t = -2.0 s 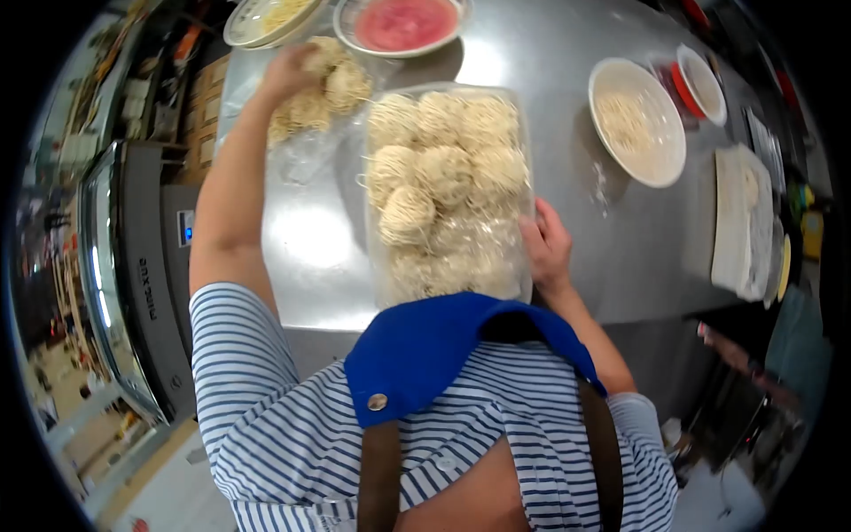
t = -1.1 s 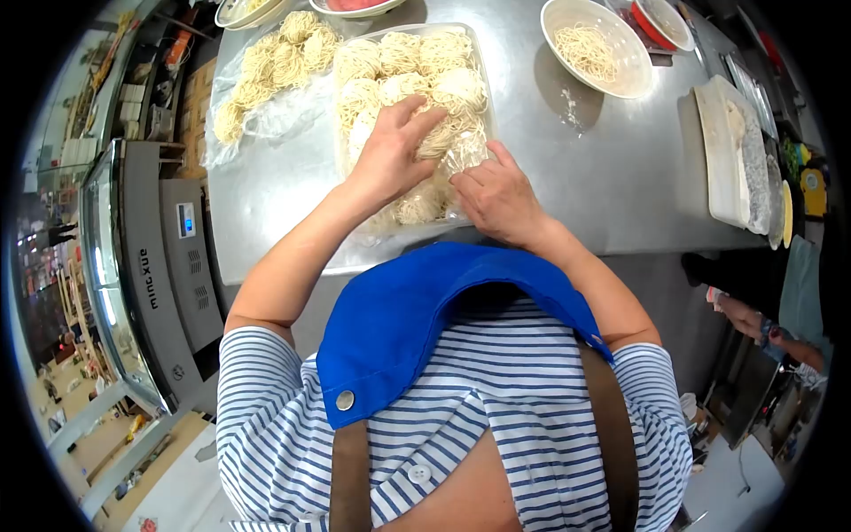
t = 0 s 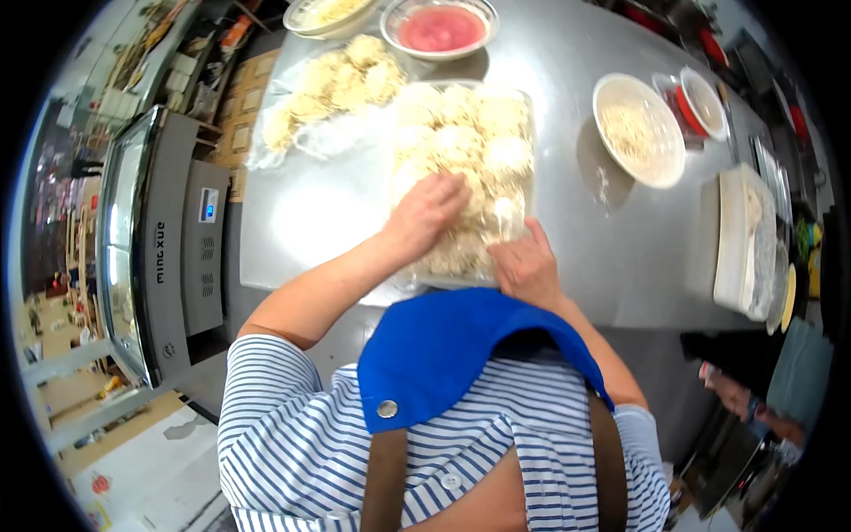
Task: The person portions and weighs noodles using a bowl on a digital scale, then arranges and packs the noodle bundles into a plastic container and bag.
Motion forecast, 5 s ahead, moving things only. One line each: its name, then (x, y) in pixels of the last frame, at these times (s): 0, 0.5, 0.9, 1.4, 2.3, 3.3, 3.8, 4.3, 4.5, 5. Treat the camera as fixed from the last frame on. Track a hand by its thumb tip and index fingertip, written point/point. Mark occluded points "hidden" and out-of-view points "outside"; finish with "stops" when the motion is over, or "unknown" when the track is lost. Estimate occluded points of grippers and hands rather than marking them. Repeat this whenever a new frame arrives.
noodle bundle: (366, 51) (370, 49) (374, 49) (339, 4) (519, 206) (506, 200) stops
left hand: (454, 217)/(468, 191) (361, 57)/(360, 31) (366, 59)/(371, 34) (339, 22)/outside (501, 215)/(537, 191) (410, 294)/(398, 278) (383, 273)/(403, 268) (386, 248)/(392, 222) (362, 123)/(361, 97) (389, 96)/(395, 61)
right hand: (502, 261)/(496, 253) (529, 218)/(541, 190) (531, 222)/(540, 194) (527, 217)/(534, 188) (511, 259)/(516, 254) (502, 288)/(501, 281) (513, 278)/(513, 278) (514, 284)/(519, 279) (560, 219)/(558, 217) (563, 222)/(563, 213)

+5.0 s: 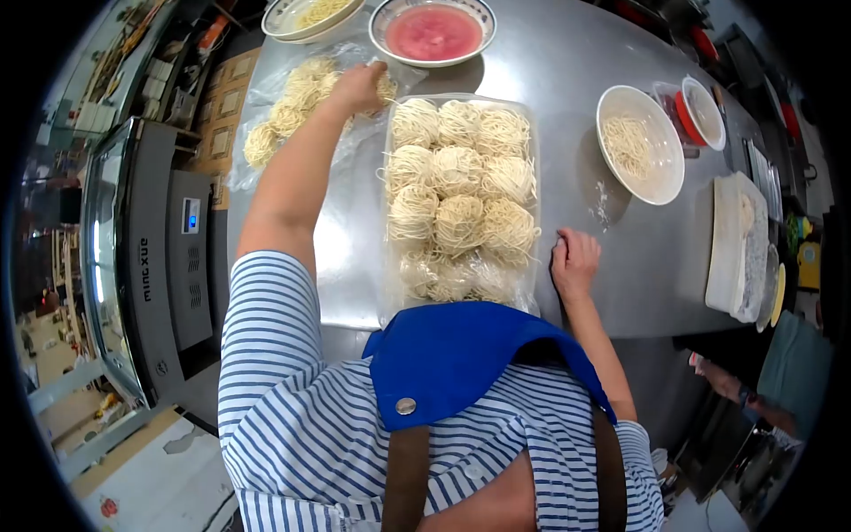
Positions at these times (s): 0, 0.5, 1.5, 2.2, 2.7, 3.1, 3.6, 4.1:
noodle bundle: (380, 88) (344, 83) (508, 274) (505, 283) stops
noodle bundle: (287, 116) (287, 116) (287, 116) (287, 116) (281, 106) (287, 77) (397, 198) (461, 277)
left hand: (377, 107)/(384, 67) (359, 107)/(361, 56) (506, 305)/(515, 255) (489, 305)/(511, 279) (310, 112)/(289, 77) (301, 94)/(285, 63) (411, 247)/(412, 166) (450, 302)/(488, 258)
right hand: (563, 242)/(562, 233) (565, 240)/(564, 235) (521, 335)/(525, 333) (549, 306)/(547, 302) (565, 246)/(569, 232) (565, 247)/(568, 232) (566, 247)/(567, 235) (566, 250)/(565, 239)

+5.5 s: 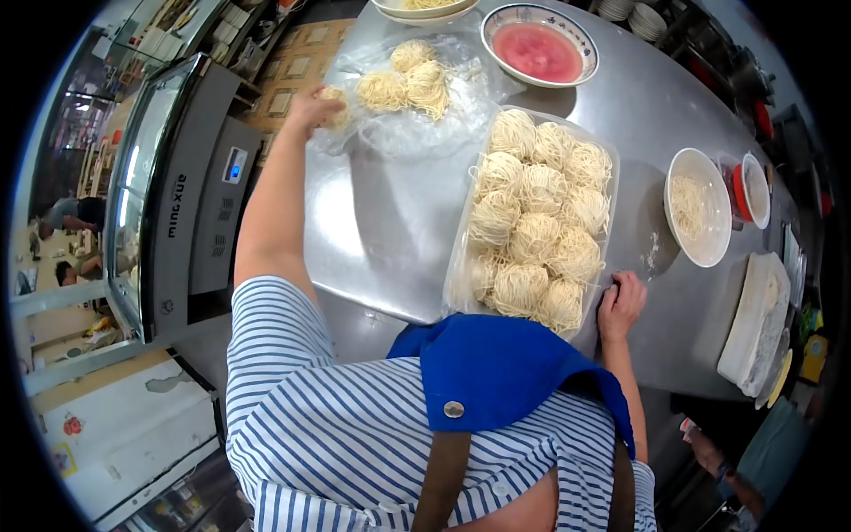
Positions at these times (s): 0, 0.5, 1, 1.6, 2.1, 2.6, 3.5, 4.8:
noodle bundle: (332, 108) (452, 186) (485, 272) (484, 278) stops
noodle bundle: (382, 90) (382, 90) (382, 90) (382, 90) (382, 90) (382, 90) (402, 134) (414, 99)
clear plastic sheet: (425, 106) (425, 106) (425, 106) (425, 106) (425, 106) (424, 104) (435, 144) (431, 138)
left hand: (341, 106)/(330, 91) (454, 208)/(465, 148) (492, 298)/(485, 272) (482, 296)/(495, 276) (510, 253)/(509, 250) (412, 133)/(406, 131) (383, 144)/(392, 109) (385, 164)/(385, 154)
right hand: (617, 288)/(618, 277) (615, 289)/(616, 279) (613, 294)/(613, 284) (614, 294)/(615, 285) (617, 289)/(615, 282) (644, 264)/(641, 256) (417, 214)/(420, 208) (425, 195)/(426, 193)

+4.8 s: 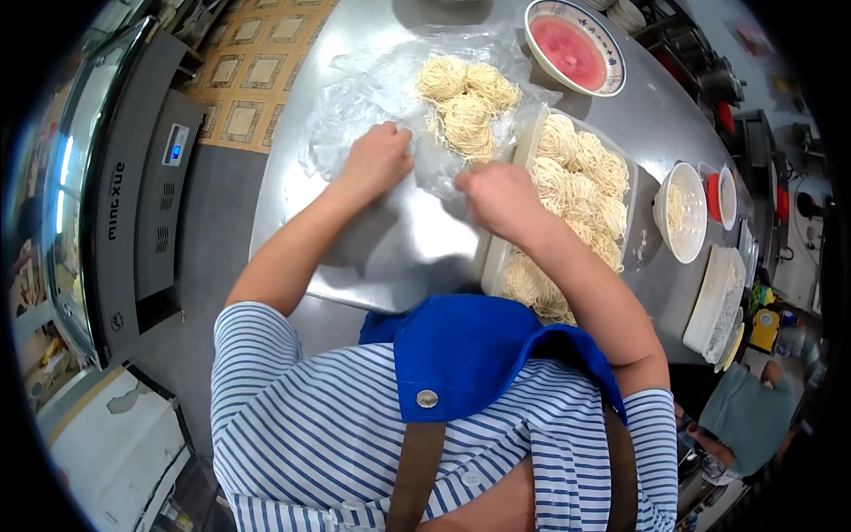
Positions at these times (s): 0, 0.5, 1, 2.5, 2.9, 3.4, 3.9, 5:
noodle bundle: (441, 78) (441, 78) (441, 78) (420, 87) (425, 93) (429, 81) (592, 251) (538, 212)
noodle bundle: (491, 86) (491, 86) (491, 86) (471, 92) (475, 103) (494, 83) (650, 239) (587, 193)
noodle bundle: (467, 125) (467, 125) (467, 125) (442, 127) (441, 136) (464, 127) (623, 266) (573, 235)
clear plastic sheet: (459, 126) (461, 130) (460, 130) (441, 114) (444, 125) (459, 100) (605, 234) (542, 215)
left hand: (404, 151)/(404, 139) (393, 137)/(393, 135) (395, 158)/(393, 155) (365, 106)/(368, 94) (368, 127)/(375, 126) (369, 113)/(378, 110) (602, 353)/(605, 351) (546, 139)/(548, 126)
right hand: (473, 197)/(471, 194) (464, 219)/(463, 219) (459, 226)/(457, 225) (502, 63)/(492, 54) (515, 112)/(506, 110) (545, 45)/(536, 44) (662, 150)/(654, 142) (644, 174)/(639, 176)

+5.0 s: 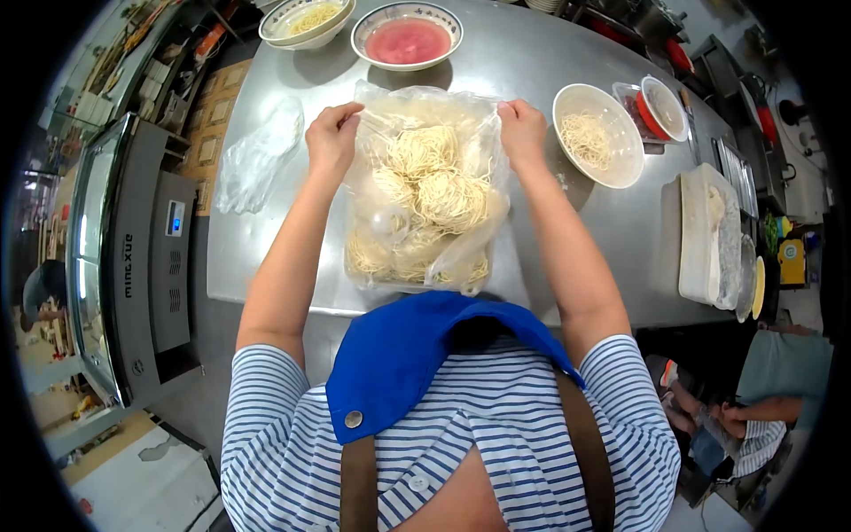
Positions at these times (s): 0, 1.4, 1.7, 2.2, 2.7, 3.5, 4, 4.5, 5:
noodle bundle: (395, 186) (396, 209) (396, 209) (396, 209) (396, 209) (397, 204) (399, 186) stops
noodle bundle: (425, 149) (442, 154) (446, 151) (453, 146) (445, 151) (444, 140) (444, 140) (449, 118) (464, 133)
noodle bundle: (455, 199) (441, 196) (471, 204) (469, 210) (454, 205) (447, 204) (447, 190) (461, 196) (461, 196)
left hand: (359, 120)/(361, 110) (424, 127)/(418, 106) (466, 222)/(486, 176) (452, 237)/(480, 213) (436, 171)/(437, 128) (398, 221)/(417, 169) (412, 201)/(406, 154) (435, 124)/(438, 100) (442, 153)/(460, 122)
right hand: (497, 106)/(500, 113) (473, 176)/(484, 153) (538, 190)/(541, 181) (590, 167)/(570, 177) (498, 211)/(510, 195) (462, 239)/(465, 184) (445, 220)/(446, 170) (515, 198)/(532, 172) (600, 165)/(589, 156)

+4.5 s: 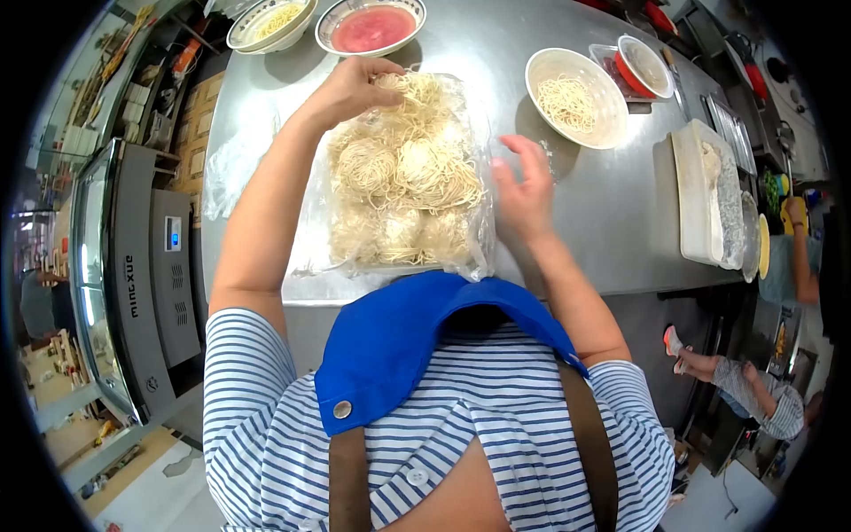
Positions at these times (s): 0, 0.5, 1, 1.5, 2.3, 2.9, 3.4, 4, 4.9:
noodle bundle: (412, 96) (428, 108) hidden hidden (411, 111) stops
large white bowl: (577, 98) (577, 94) (466, 48) (405, 44) (539, 74) (482, 68) (591, 133) stops
loose noodles: (566, 102) (566, 98) (485, 63) (395, 92) (373, 107) (368, 111) (363, 114) (366, 109) (353, 118)
left hand: (399, 104)/(401, 80) (409, 131)/(423, 98) (485, 77)/(515, 25) (375, 98)/(397, 79) (370, 119)/(374, 91) (390, 80)/(392, 73) (355, 127)/(361, 118) (355, 126)/(338, 101) (304, 199)/(315, 192)
right hand: (488, 167)/(504, 138) (583, 127)/(570, 119) (528, 101)/(511, 93) (476, 73)/(471, 48) (581, 131)/(584, 107) (538, 122)/(538, 93) (594, 178)/(593, 169) (474, 128)/(478, 104) (482, 187)/(469, 181)

